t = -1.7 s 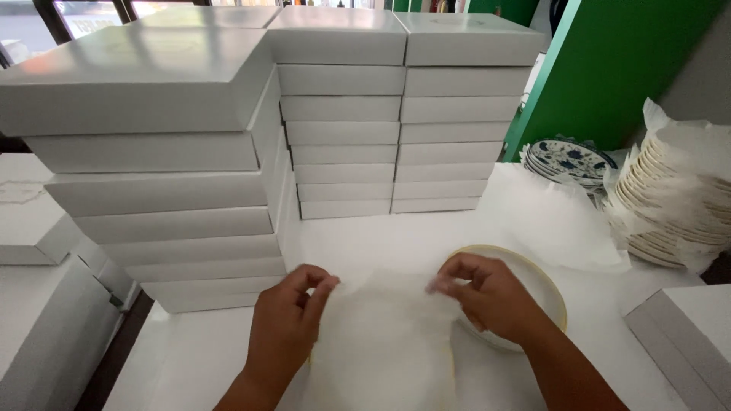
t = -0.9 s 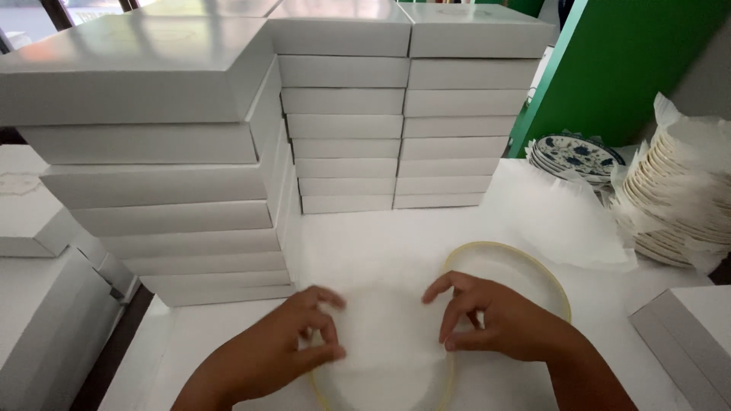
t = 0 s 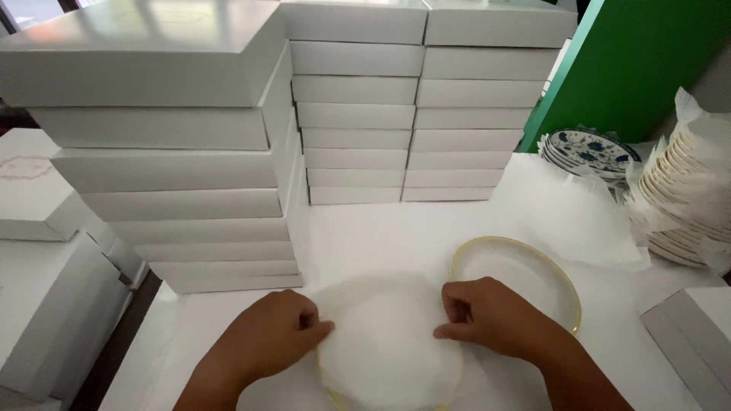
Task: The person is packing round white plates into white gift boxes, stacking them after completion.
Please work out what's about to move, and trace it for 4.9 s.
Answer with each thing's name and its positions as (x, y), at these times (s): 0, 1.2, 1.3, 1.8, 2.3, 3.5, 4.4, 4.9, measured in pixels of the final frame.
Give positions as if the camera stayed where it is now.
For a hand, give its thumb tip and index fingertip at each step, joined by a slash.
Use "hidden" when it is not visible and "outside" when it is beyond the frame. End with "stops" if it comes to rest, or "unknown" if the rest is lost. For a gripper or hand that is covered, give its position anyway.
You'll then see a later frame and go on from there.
white wrapping sheet: (386, 339) (393, 336) (395, 334) (392, 344) (388, 344) (389, 351) stops
left hand: (330, 325)/(295, 344) (343, 305)/(327, 315) (355, 333)/(347, 311) (349, 395)/(304, 405) (318, 319)/(302, 338) (322, 299)/(311, 318) stops
right hand: (439, 336)/(464, 327) (445, 328)/(457, 326) (445, 328)/(458, 328) (451, 342)/(466, 336) (443, 307)/(456, 309) (535, 242)/(552, 238) (543, 262)/(548, 281) (547, 257)/(552, 274)

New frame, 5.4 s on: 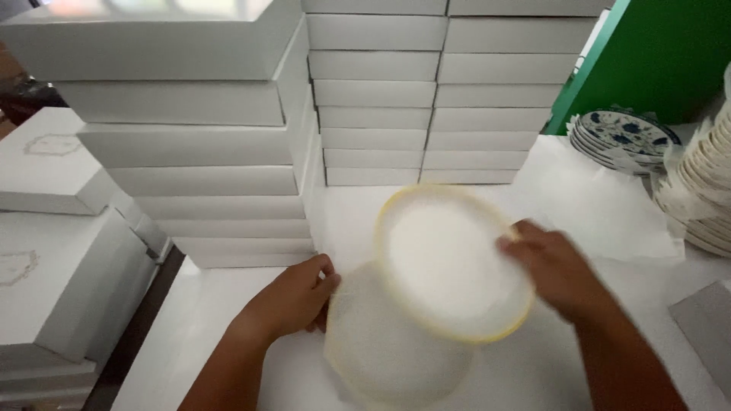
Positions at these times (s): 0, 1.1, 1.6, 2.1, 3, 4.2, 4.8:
white plate with yellow rim: (453, 264) (400, 326) (405, 328) (410, 336) stops
white gift box with gold emblem: (46, 280) (46, 280) (46, 280) (46, 280) outside (440, 156) (399, 222)
left hand: (333, 276)/(325, 296) (333, 276)/(325, 298) (343, 310)/(333, 329) (366, 319)/(305, 351) outside (405, 215)/(310, 143) (368, 234)/(336, 187)
right hand: (502, 240)/(510, 248) (440, 289)/(481, 304) (454, 290)/(482, 301) (470, 255)/(480, 289) (473, 242)/(474, 280) (476, 203)/(480, 183) (458, 260)/(449, 196)

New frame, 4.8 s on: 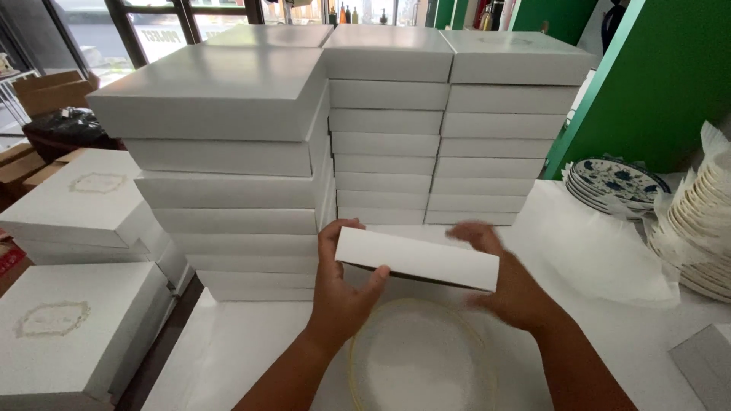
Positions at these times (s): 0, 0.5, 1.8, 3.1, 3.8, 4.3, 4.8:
white gift box with gold emblem: (417, 258) (421, 269) (441, 269) (427, 258) (418, 287) (433, 280) (453, 257)
left hand: (384, 268)/(356, 225) (405, 290)/(376, 238) (374, 265)/(393, 263) (363, 248)/(346, 287) (371, 280)/(343, 216) (384, 283)/(349, 222) (373, 290)/(387, 293)
right hand: (466, 293)/(456, 236) (441, 304)/(439, 260) (497, 269)/(476, 232) (494, 257)/(487, 242) (490, 294)/(482, 299) (507, 271)/(505, 277) (525, 225)/(522, 241)

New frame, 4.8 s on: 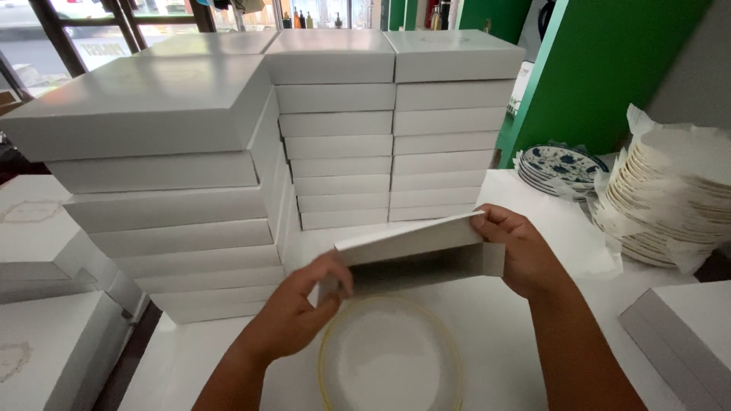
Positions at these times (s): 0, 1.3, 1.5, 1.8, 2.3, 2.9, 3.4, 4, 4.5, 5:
white wrapping sheet: hidden (401, 358) (403, 357) (400, 360) (433, 343) hidden hidden hidden hidden hidden
white plate with yellow rim: (391, 363) (481, 372) (480, 372) (479, 369) (520, 377) (509, 363) hidden hidden hidden (433, 327)
white gift box with gold emblem: (411, 251) (417, 265) (415, 254) (417, 253) (420, 267) (465, 294) (482, 324) (485, 332) (438, 287) (444, 314)
left hand: (334, 292)/(348, 294) (364, 315)/(399, 275) (372, 313)/(401, 267) (374, 313)/(400, 269) (390, 341)/(415, 319) (437, 405)/(446, 378) (420, 354)/(420, 313) (422, 330)/(411, 288) (377, 300)/(403, 293) (348, 269)/(401, 314)
right hand: (476, 214)/(475, 230) (516, 323)/(492, 327) (550, 348)/(566, 396) (535, 394)/(525, 373) outside/(586, 389) (556, 382)/(550, 357) (548, 370)/(553, 346) (552, 397)/(553, 359) (571, 322)/(590, 262) (439, 303)/(457, 243)

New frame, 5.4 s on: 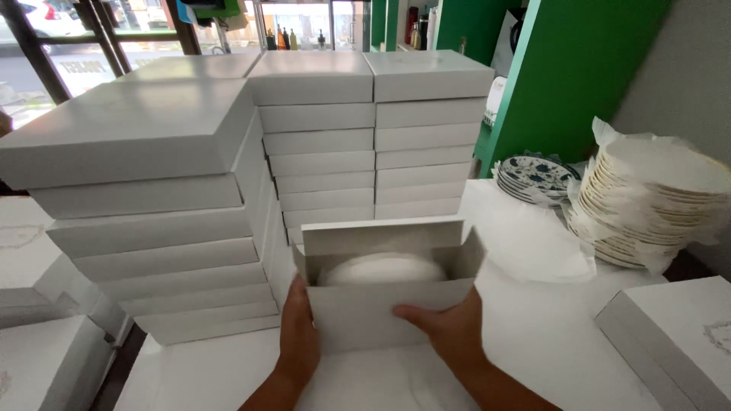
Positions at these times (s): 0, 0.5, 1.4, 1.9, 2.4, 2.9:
left hand: (296, 276)/(300, 280) (325, 305)/(319, 273) (308, 301)/(317, 291) (322, 314)/(317, 293) (346, 309)/(335, 288) (352, 310)/(344, 293)
right hand: (393, 306)/(432, 267) (418, 306)/(440, 269) (473, 288)/(470, 276) (474, 288)/(470, 277) (477, 283)/(464, 271) (428, 302)/(445, 286)

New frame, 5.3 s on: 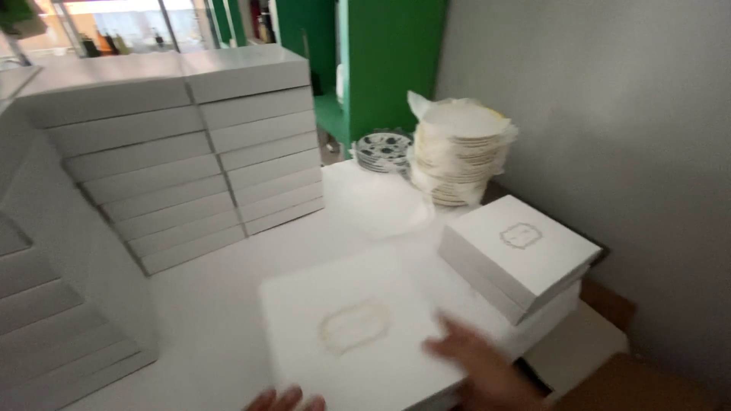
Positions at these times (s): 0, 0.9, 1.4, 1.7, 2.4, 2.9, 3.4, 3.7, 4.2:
white gift box with gold emblem: (360, 331) (535, 232) (528, 231) (523, 229) (515, 237) (499, 226) stops
right hand: (434, 340)/(442, 314) (588, 224)/(566, 213) (564, 208)/(568, 225) (518, 208)/(551, 197) (515, 213)/(542, 202) (445, 137)/(454, 140) (419, 137)/(436, 128) (423, 128)/(434, 130) (432, 134)/(448, 132)

